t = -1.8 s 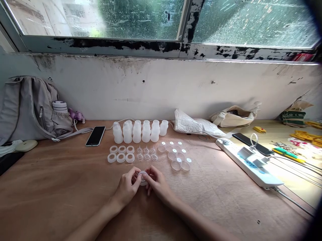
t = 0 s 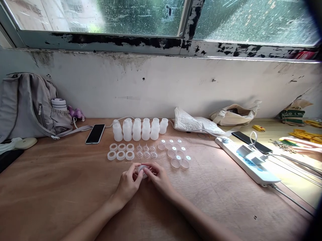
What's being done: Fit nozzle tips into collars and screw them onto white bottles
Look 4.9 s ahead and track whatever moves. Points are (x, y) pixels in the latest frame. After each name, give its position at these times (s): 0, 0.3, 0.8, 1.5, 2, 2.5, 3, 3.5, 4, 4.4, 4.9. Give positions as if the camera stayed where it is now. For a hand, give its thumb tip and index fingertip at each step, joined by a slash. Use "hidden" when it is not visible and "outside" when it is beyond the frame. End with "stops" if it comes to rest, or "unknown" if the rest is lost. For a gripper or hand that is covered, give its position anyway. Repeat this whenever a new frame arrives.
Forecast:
white screw collar: (142, 171) (142, 172) (144, 177) (144, 178) (142, 172) (143, 176) (142, 175) (142, 173) (142, 174) (138, 175) (139, 171)
left hand: (142, 170)/(144, 167) (142, 170)/(143, 170) (144, 173)/(141, 176) (142, 174)/(140, 177) (142, 170)/(143, 168) (143, 173)/(140, 175) (143, 172)/(141, 173) (143, 175)/(141, 172) (140, 175)/(140, 174) (138, 173)/(138, 171) (138, 170)/(141, 166)
right hand: (145, 168)/(141, 165) (143, 170)/(141, 170) (144, 173)/(144, 176) (144, 175)/(142, 176) (144, 171)/(143, 167) (144, 172)/(141, 171) (146, 173)/(143, 170) (147, 174)/(145, 172) (146, 176)/(145, 176) (145, 170)/(143, 166) (146, 169)/(148, 171)

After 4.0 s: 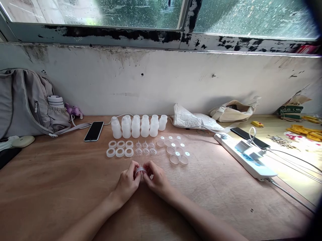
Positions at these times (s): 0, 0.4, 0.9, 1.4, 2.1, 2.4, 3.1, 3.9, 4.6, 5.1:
white plastic bottle: (145, 129) (145, 129) (145, 129) (145, 129) (143, 130) (144, 141) (146, 161) (148, 164) (149, 160) (149, 161)
white screw collar: (141, 171) (137, 172) (137, 168) (131, 162) (121, 156) (123, 156) (133, 158) (136, 162) stops
clear nozzle tip: (141, 172) (140, 169) (141, 168) (134, 163) (124, 157) (125, 156) (128, 158) (131, 161) stops
left hand: (139, 172)/(139, 171) (137, 170)/(137, 168) (137, 166)/(140, 163) (134, 161)/(134, 157) (120, 154)/(123, 151) (122, 154)/(124, 151) (129, 157)/(131, 155) (135, 164)/(134, 159) (132, 159)/(133, 154) (134, 163)/(135, 158)
right hand: (144, 172)/(144, 172) (144, 166)/(142, 163) (145, 165)/(147, 167) (149, 148)/(148, 146) (147, 127)/(146, 127) (151, 139)/(150, 138) (146, 166)/(143, 151) (154, 168)/(145, 156) (149, 162)/(152, 152) (151, 161)/(152, 156)

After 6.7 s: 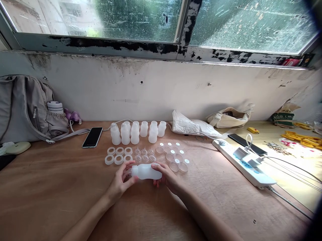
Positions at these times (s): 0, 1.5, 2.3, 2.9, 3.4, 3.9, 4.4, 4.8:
white plastic bottle: (148, 172) (142, 177) (137, 179) (138, 175) (132, 175) (129, 172) (132, 176) (131, 180)
white screw collar: (134, 171) (129, 176) (124, 168) (137, 159) (135, 159) (138, 159) (146, 170) (146, 177)
clear nozzle tip: (129, 171) hidden (119, 164) (136, 153) (136, 154) (142, 155) (151, 168) (152, 176)
clear plastic cap: (160, 149) (160, 149) (160, 149) (160, 149) (158, 150) (154, 145) (153, 168) (153, 177)
left hand: (137, 175)/(136, 165) (127, 175)/(130, 175) (128, 169)/(119, 155) (136, 173)/(134, 162) (136, 172)/(134, 161) (133, 169)/(134, 161) (137, 174)/(136, 169) (138, 180)/(137, 174)
right hand: (152, 165)/(150, 168) (147, 167)/(147, 173) (139, 181)/(137, 173) (141, 177)/(137, 171) (159, 150)/(154, 147) (159, 147)/(159, 144) (156, 166)/(156, 166) (155, 170)/(153, 173)

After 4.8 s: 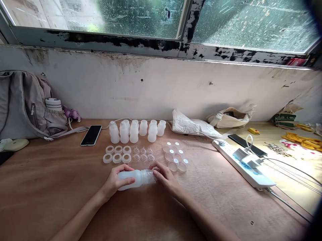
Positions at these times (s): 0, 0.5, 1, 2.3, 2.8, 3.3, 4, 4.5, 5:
white plastic bottle: (128, 179) (133, 187) (134, 194) (145, 142) (142, 134) stops
white screw collar: (144, 177) (150, 185) (151, 193) (151, 129) (146, 125) stops
clear nozzle tip: (150, 176) (155, 184) (157, 192) (153, 125) (148, 123) (144, 122) stops
clear plastic cap: (150, 176) (155, 184) (157, 192) (153, 126) (147, 122) (144, 122) stops
white screw collar: (126, 159) (126, 159) (126, 159) (126, 159) (126, 159) (125, 161) (135, 166) (142, 168) (141, 168)
clear nozzle tip: (151, 157) (151, 157) (151, 157) (151, 157) (151, 157) (151, 157) (153, 161) (147, 170) (144, 169)
left hand: (136, 179)/(135, 173) (140, 188)/(137, 181) (141, 193)/(138, 186) (120, 162)/(123, 159) (121, 163)/(125, 159) (125, 166)/(126, 163) (135, 169)/(134, 170) (140, 165)/(143, 160) (139, 166)/(141, 161)
right hand: (153, 170)/(151, 173) (153, 171)/(156, 184) (154, 175)/(155, 189) (151, 130)/(150, 125) (143, 126)/(143, 123) (147, 130)/(148, 125) (153, 162)/(152, 157) (150, 173)/(145, 167) (147, 177)/(144, 168)

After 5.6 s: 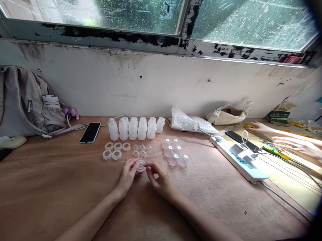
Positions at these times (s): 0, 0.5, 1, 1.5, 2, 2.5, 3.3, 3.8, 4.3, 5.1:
left hand: (140, 162)/(143, 159) (141, 166)/(144, 163) (141, 171)/(142, 171) (141, 168)/(142, 165) (141, 168)/(142, 167) (140, 169)/(140, 167) (140, 167)/(141, 165) (142, 168)/(141, 169) (143, 166)/(143, 166) (142, 167)/(141, 171)
right hand: (148, 169)/(144, 167) (144, 167)/(143, 165) (146, 169)/(143, 169) (144, 167)/(142, 165) stops

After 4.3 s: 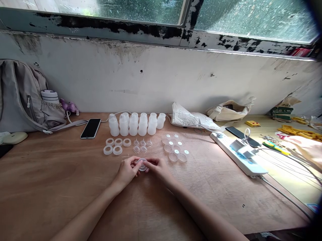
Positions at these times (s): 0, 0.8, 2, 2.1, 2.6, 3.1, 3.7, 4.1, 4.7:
white screw collar: (143, 165) (143, 167) (144, 166) (143, 164) (143, 165) (143, 163) (140, 158) (139, 160) (132, 154)
clear nozzle tip: (143, 163) (143, 165) (144, 164) (143, 163) (143, 164) (143, 163) (141, 159) (141, 160) (134, 154)
left hand: (143, 161)/(143, 161) (142, 162)/(141, 166) (142, 163)/(141, 165) (142, 163)/(142, 164) (143, 165)/(142, 165) (143, 165)/(142, 162) (142, 161)/(142, 152) (142, 162)/(143, 152) (133, 152)/(134, 148)
right hand: (144, 161)/(140, 161) (144, 161)/(140, 164) (145, 162)/(142, 163) (145, 163)/(143, 162) (143, 162)/(145, 165) (147, 165)/(146, 163) (146, 165)/(143, 157) (146, 163)/(141, 158) (151, 129)/(160, 121)

